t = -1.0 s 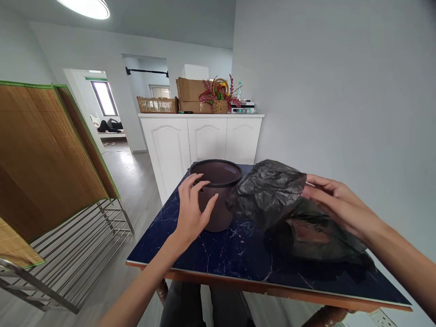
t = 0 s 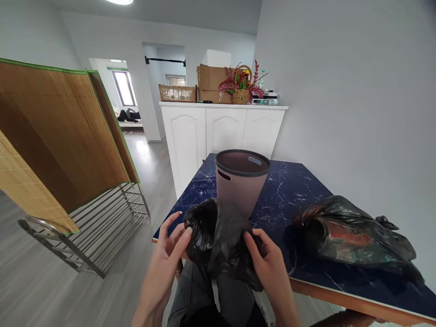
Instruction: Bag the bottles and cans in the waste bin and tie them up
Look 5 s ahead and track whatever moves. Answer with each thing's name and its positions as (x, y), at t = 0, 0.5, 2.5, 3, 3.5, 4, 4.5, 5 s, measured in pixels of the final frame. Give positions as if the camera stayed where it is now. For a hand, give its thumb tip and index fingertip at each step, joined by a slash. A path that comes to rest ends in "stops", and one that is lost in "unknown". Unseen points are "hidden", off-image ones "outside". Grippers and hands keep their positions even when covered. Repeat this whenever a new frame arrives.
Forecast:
empty black bin liner: (221, 241) (217, 253) (178, 216) (124, 199) (235, 159) (225, 173) (222, 188) (229, 188)
left hand: (189, 228)/(181, 213) (167, 228)/(160, 224) (148, 129)/(120, 155) unknown
right hand: (245, 234)/(243, 241) (260, 238)/(249, 242) unknown

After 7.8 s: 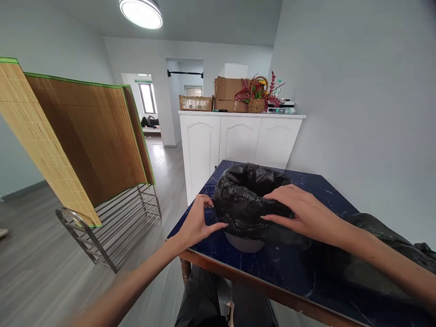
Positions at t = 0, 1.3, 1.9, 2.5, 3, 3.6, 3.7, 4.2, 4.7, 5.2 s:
mauve plastic waste bin: (247, 220) (244, 211) (253, 196) (315, 187) (321, 187) stops
empty black bin liner: (255, 202) (253, 196) (261, 182) (333, 178) (337, 178) stops
left hand: (226, 223)/(214, 206) (202, 220)/(200, 215) (201, 218)/(199, 214) (202, 219)/(202, 213) (220, 213)/(221, 199) (228, 193)/(225, 184) (227, 193)/(225, 185) unknown
right hand: (265, 218)/(261, 203) (256, 211)/(258, 198) (259, 191)/(268, 184) (320, 176)/(336, 172) (250, 212)/(250, 199) (249, 203)/(252, 197) stops

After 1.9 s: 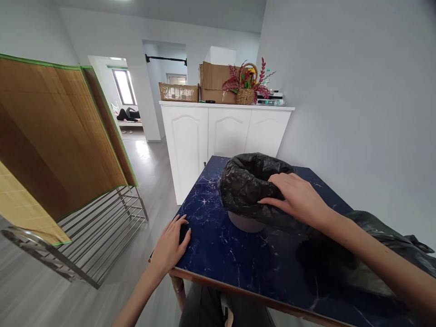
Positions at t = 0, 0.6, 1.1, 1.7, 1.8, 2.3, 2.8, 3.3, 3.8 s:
mauve plastic waste bin: (250, 201) (310, 184) (315, 185) stops
empty black bin liner: (258, 185) (327, 176) (331, 175) stops
left hand: (191, 231)/(189, 225) (192, 231)/(192, 223) (212, 220)/(212, 204) (220, 196)/(217, 186) (220, 196)/(216, 186) unknown
right hand: (259, 199)/(268, 189) (319, 175)/(332, 170) (247, 220)/(246, 203) (244, 206)/(246, 198) stops

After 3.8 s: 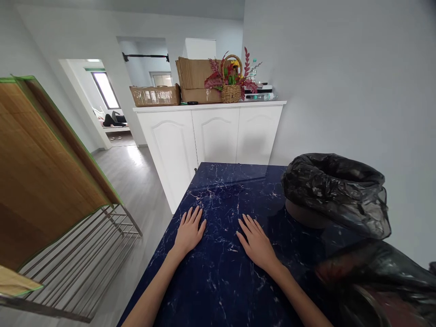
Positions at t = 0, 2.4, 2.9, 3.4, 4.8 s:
black plastic bag of cans and bottles: (378, 284) (220, 257) (216, 252) (203, 253) (210, 268)
left hand: (206, 222)/(204, 209) (190, 215)/(191, 209) (216, 259)/(222, 249) (207, 271)/(217, 268) outside/(194, 321)

